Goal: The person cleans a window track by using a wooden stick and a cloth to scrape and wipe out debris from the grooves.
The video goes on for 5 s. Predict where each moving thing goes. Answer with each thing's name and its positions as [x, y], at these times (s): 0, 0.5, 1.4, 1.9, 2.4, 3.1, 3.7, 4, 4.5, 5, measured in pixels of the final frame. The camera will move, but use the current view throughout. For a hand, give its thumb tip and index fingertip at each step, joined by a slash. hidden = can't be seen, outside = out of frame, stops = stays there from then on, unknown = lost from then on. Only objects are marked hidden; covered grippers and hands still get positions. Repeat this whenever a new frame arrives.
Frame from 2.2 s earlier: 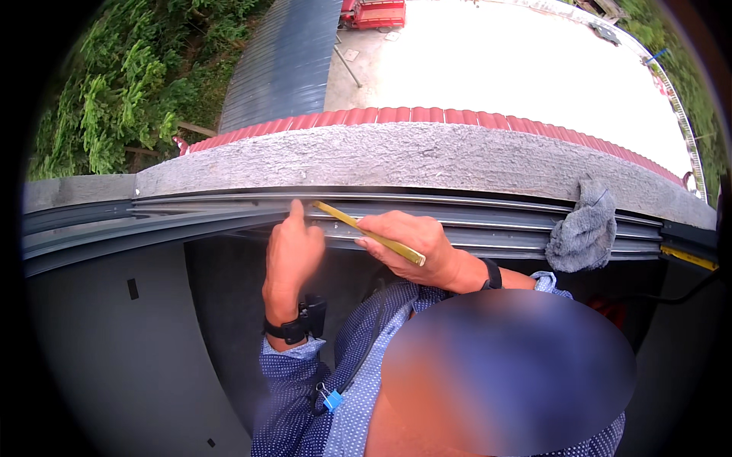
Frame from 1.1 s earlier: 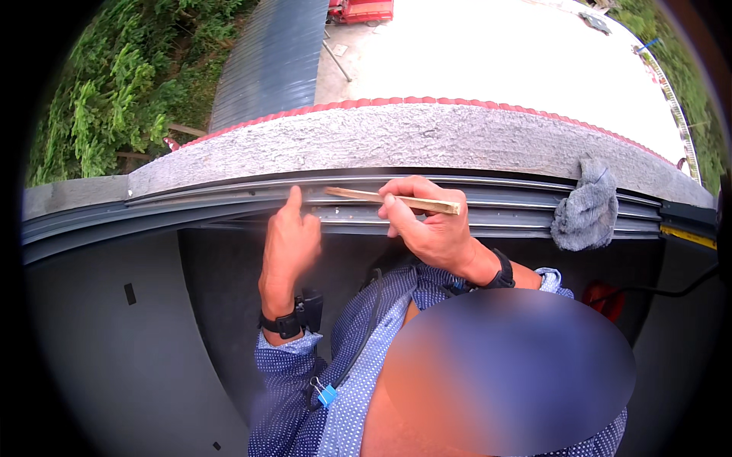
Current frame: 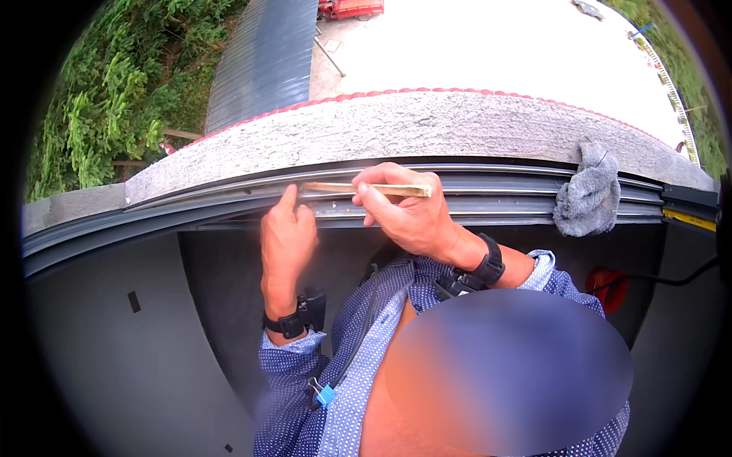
flat wooden stick: [366, 189] [377, 188] [367, 182] [406, 95] [434, 133] [384, 190] [411, 210] [415, 209] [389, 208] [372, 204]
left hand: [301, 209]/[294, 183] [305, 208]/[294, 183] [306, 211]/[288, 184] [324, 125]/[305, 97] [303, 203]/[289, 176] [308, 218]/[289, 184] [307, 219]/[292, 182] [307, 219]/[293, 182] stops
right hand: [364, 190]/[355, 186] [373, 189]/[366, 185] [368, 180]/[359, 178] [408, 100]/[398, 91] [443, 136]/[426, 122] [389, 195]/[374, 181] [422, 213]/[405, 203] [420, 211]/[405, 200] [399, 207]/[383, 197] [380, 202]/[364, 193]

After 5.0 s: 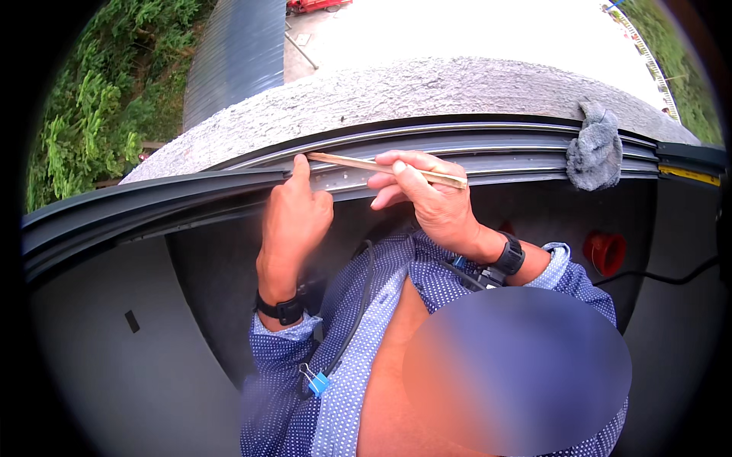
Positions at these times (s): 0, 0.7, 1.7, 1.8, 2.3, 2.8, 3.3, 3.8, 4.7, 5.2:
flat wooden stick: [388, 169] [412, 85] [493, 162] [480, 165] [449, 159] [429, 159] [413, 158] [389, 197] [429, 186] [444, 192]
left hand: [316, 195]/[297, 162] [320, 124]/[297, 83] [311, 212]/[299, 186] [314, 211]/[302, 185] [334, 207]/[326, 176] [328, 205]/[314, 180] [333, 206]/[315, 178] [294, 229]/[288, 221] [299, 182]/[295, 186] [341, 210]/[342, 208]
right hand: [398, 165]/[377, 159] [434, 88]/[408, 80] [516, 152]/[493, 153] [500, 154]/[477, 154] [464, 146]/[440, 151] [442, 145]/[423, 152] [426, 143]/[403, 152] [391, 186]/[377, 199] [429, 178]/[414, 188] [436, 193]/[428, 206]

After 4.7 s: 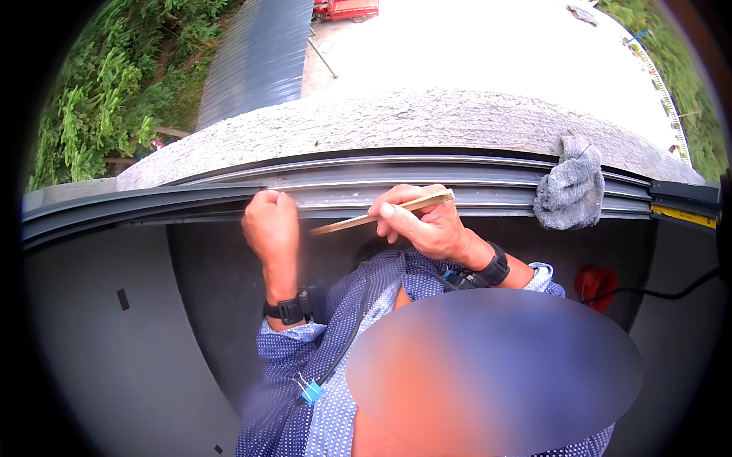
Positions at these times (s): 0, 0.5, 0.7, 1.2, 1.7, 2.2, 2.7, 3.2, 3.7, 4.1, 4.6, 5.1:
flat wooden stick: [383, 214] [394, 221] [452, 217] [602, 187] [496, 273] [504, 297] [649, 269] [675, 284] [597, 234] [640, 276] [642, 258] [670, 278]
gray cloth: [571, 189] [571, 189] [571, 189] [572, 186] [476, 195] [433, 252] [606, 256] [619, 213] [611, 211] [646, 212] [639, 197] [632, 204]
left hand: [280, 195]/[277, 198] [308, 226]/[308, 224] [332, 213]/[332, 201] [420, 189]/[425, 180] [436, 266]/[442, 203] [430, 294]/[427, 245] [586, 264]/[578, 241] [613, 207]/[602, 194] [615, 195]/[603, 188] [649, 193]/[647, 188] [602, 201]/[596, 188] [607, 223]/[599, 206]
right hand: [383, 206]/[371, 214] [384, 221]/[380, 232] [450, 207]/[438, 232] [586, 185]/[598, 176] [474, 285]/[477, 270] [465, 316]/[462, 295] [628, 253]/[635, 243] [690, 288]/[676, 257] [594, 231]/[599, 227] [640, 243]/[643, 243] [661, 246]/[653, 231] [681, 309]/[669, 267]

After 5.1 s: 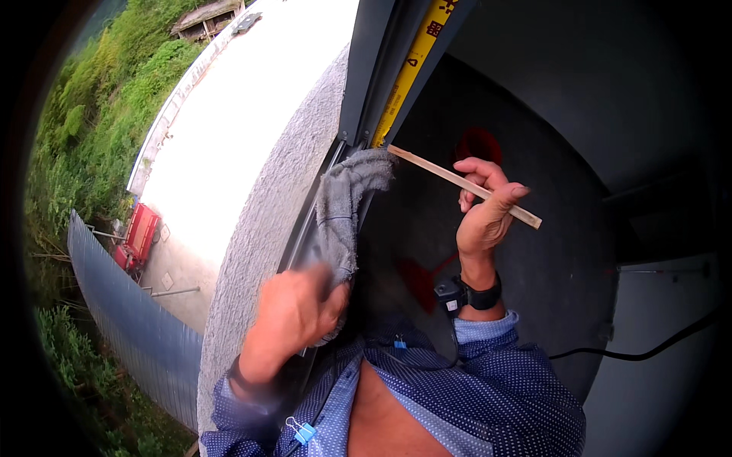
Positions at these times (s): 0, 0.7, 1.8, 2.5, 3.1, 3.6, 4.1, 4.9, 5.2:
flat wooden stick: [464, 184] [418, 172] [379, 304] [423, 253] [455, 198] [399, 162] [382, 152] [449, 218] [423, 226]
gray cloth: [341, 219] [355, 233] [328, 303] [283, 339] [322, 328] [339, 273] [350, 244] [344, 257] [343, 263]
left hand: [343, 289]/[321, 291] [364, 289]/[339, 294] [351, 344]/[334, 336] [243, 347]/[244, 351] [257, 436]/[247, 420] [297, 347]/[277, 349] [355, 287]/[360, 244] [362, 246]/[371, 197] [367, 245]/[375, 197]
right hand: [523, 184]/[453, 165] [390, 140]/[388, 156] [318, 274]/[334, 279] [396, 247]/[388, 256] [409, 216]/[411, 205] [384, 189]/[387, 167] [374, 182]/[373, 168] [441, 187]/[407, 187] [402, 185]/[395, 180]

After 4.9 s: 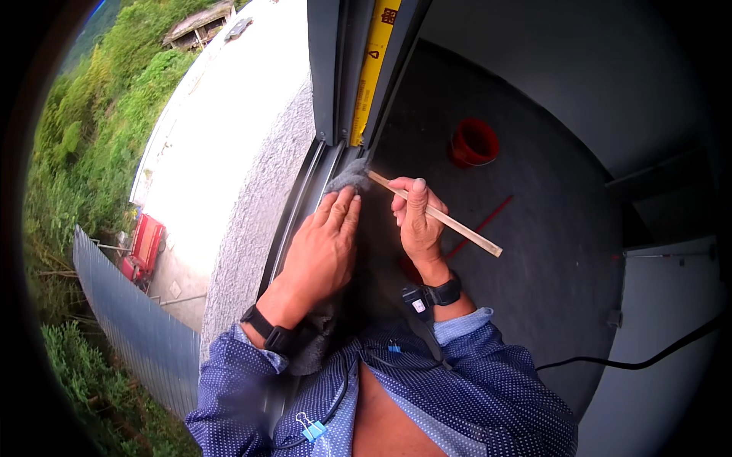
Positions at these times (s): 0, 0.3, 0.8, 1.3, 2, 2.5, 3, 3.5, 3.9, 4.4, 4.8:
flat wooden stick: [433, 213] [409, 222] [410, 209] [418, 174] [411, 187] [390, 269] [396, 290] [440, 173] [399, 193] [386, 185] [370, 292]
gray cloth: [329, 257] [329, 263] [331, 258] [332, 269] [328, 278] [317, 314] [308, 346] [317, 259] [323, 254] [326, 266] [308, 300]
left hand: [349, 246]/[355, 196] [354, 244]/[358, 196] [357, 238]/[361, 192] [359, 240]/[364, 191] [357, 238]/[360, 197] [334, 273]/[346, 236] [309, 335]/[318, 318] [332, 153]/[333, 141] [337, 177]/[343, 160] [341, 177]/[347, 165] [307, 261]/[310, 262]
right hand: [422, 181]/[391, 184] [385, 182]/[378, 178] [386, 173]/[378, 171] [381, 142]/[379, 157] [373, 153]/[384, 174] [345, 227]/[362, 240] [328, 293]/[346, 310] [376, 150]/[366, 185] [363, 152]/[369, 166] [353, 156]/[369, 171] [323, 253]/[345, 262]

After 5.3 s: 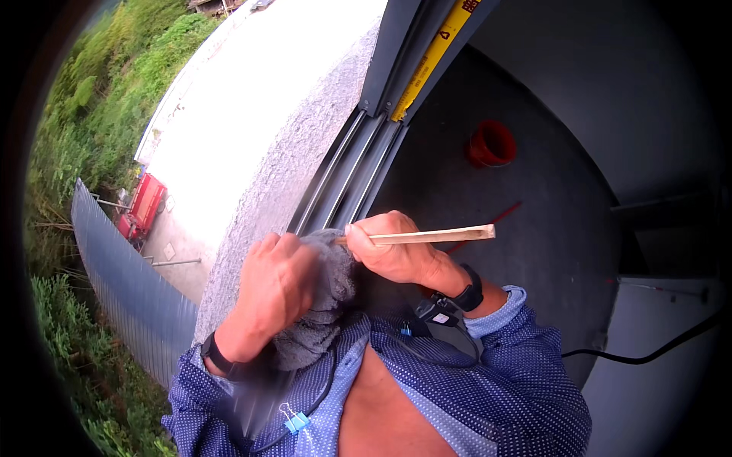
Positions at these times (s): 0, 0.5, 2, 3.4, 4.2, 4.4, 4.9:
flat wooden stick: [415, 238] [451, 238] [443, 250] [338, 149] [313, 195] [295, 231] [302, 223]
gray cloth: [320, 297] [333, 266] [335, 239] [341, 242] [345, 233] [338, 249] [331, 267]
left hand: [307, 269]/[315, 254] [325, 205]/[329, 193] [318, 154]/[316, 150] [341, 136]/[353, 142] [322, 184]/[331, 182] [309, 218]/[317, 217] [322, 211]/[328, 198]
right hand: [349, 237]/[364, 247] [391, 206]/[398, 223] [402, 192]/[410, 207] [366, 140]/[376, 130] [341, 177]/[347, 156] [326, 207]/[332, 185] [335, 201]/[344, 197]

